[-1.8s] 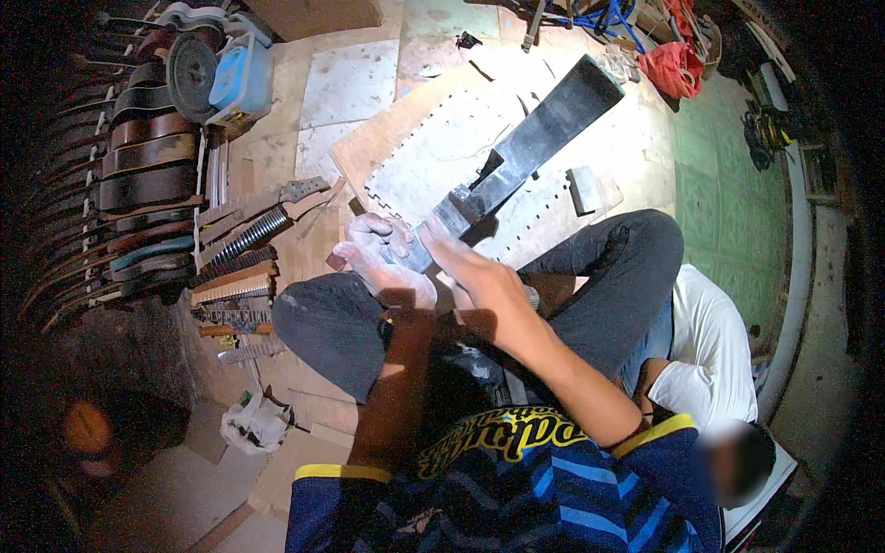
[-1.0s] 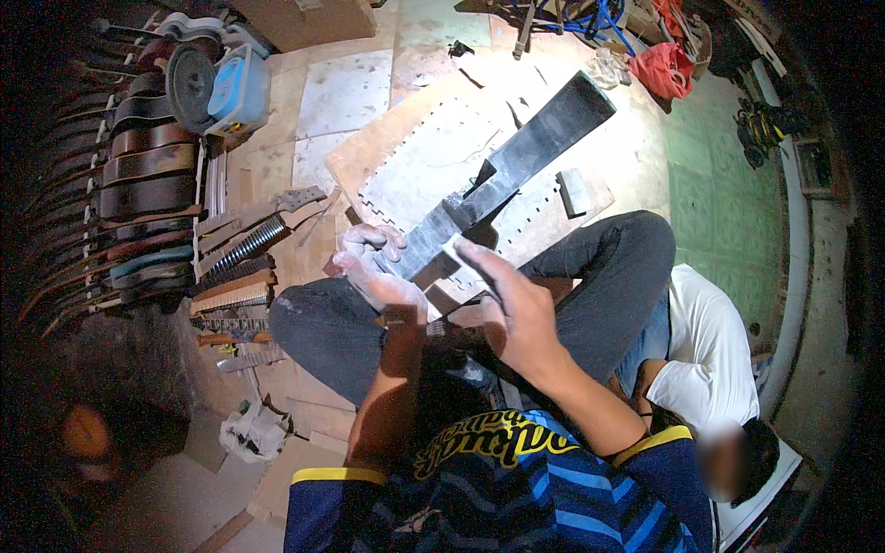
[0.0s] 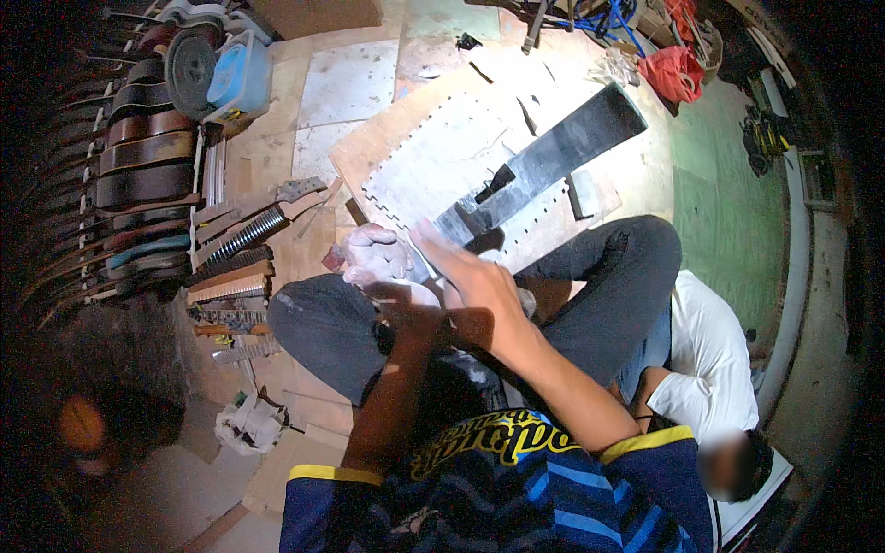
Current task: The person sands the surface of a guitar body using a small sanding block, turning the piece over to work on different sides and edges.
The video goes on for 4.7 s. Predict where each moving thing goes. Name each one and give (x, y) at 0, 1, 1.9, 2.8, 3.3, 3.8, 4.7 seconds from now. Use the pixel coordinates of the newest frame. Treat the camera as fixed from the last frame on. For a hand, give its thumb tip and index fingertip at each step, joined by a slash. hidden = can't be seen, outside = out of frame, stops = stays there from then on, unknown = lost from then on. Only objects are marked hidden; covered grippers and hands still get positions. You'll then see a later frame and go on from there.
small white sanding block: (419, 242) (450, 225) (428, 225) (437, 254) (440, 255) (457, 260) (388, 259)
left hand: (329, 274)/(387, 235) (331, 278)/(387, 232) (338, 269)/(391, 241) (328, 264)/(387, 227) (323, 263)/(385, 224) (312, 266)/(376, 235) (312, 241)/(361, 209)
right hand: (454, 290)/(426, 241) (471, 283)/(444, 248) (468, 274)/(426, 230) (466, 290)/(433, 250) (469, 286)/(435, 241) (500, 296)/(467, 260) (438, 305)/(399, 260)

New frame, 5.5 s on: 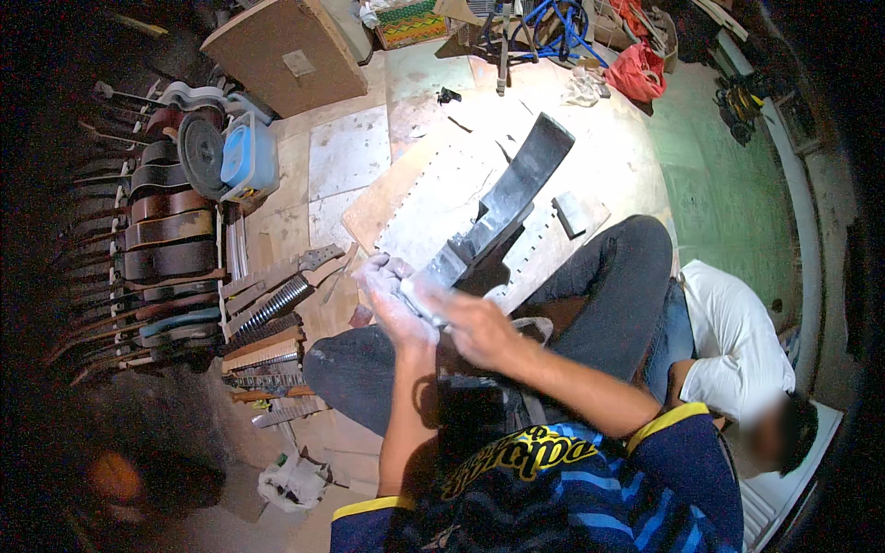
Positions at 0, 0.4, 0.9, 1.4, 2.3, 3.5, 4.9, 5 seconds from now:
dark grey guitar body: (494, 221) (497, 206) (516, 187) (503, 187) (466, 192) (498, 179) (492, 188) (489, 194)
small white sanding block: (420, 301) (516, 264) (545, 247) (508, 194) (453, 220) (497, 174) (492, 179) (489, 183)
left hand: (348, 276)/(383, 260) (355, 268)/(405, 253) (429, 209)/(437, 222) (456, 218)/(432, 228) (412, 223)/(407, 238) (478, 230)/(471, 251) (471, 220)/(461, 244) (468, 220)/(460, 243)
right hand: (453, 318)/(426, 282) (525, 290)/(516, 290) (558, 248)/(561, 246) (509, 189)/(515, 188) (447, 218)/(460, 225) (487, 169)/(502, 171) (491, 165)/(503, 169) (489, 173)/(500, 178)

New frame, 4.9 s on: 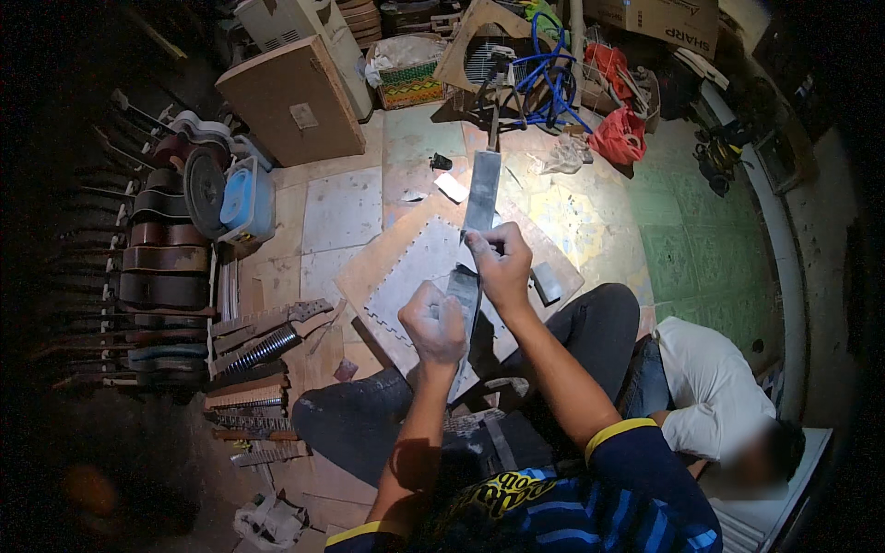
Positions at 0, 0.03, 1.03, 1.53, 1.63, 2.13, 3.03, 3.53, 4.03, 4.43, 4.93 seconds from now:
dark grey guitar body: (469, 265) (466, 271) (442, 276) (438, 264) (435, 270) (455, 270) (482, 263) (486, 265) (502, 272) (510, 280) (509, 276)
small white sanding block: (470, 254) (467, 258) (445, 266) (436, 291) (441, 253) (460, 255) (469, 285) (485, 284) (512, 285) (538, 280) (513, 303)
left hand: (449, 294)/(440, 314) (447, 294)/(439, 313) (393, 289)/(394, 307) (387, 295)/(387, 310) (389, 300)/(391, 315) (423, 313)/(423, 333) (464, 314)/(459, 333) (479, 311)/(472, 325) (505, 316)/(495, 331) (518, 334)/(505, 344) (505, 322)/(495, 334)
right hand: (470, 242)/(480, 245) (467, 249)/(477, 253) (436, 263)/(446, 265) (433, 279)/(446, 279) (436, 258)/(447, 260) (455, 246)/(469, 250) (473, 298)/(486, 290) (484, 292)/(498, 284) (506, 285)/(521, 281) (528, 284)/(541, 288) (505, 305)/(520, 302)

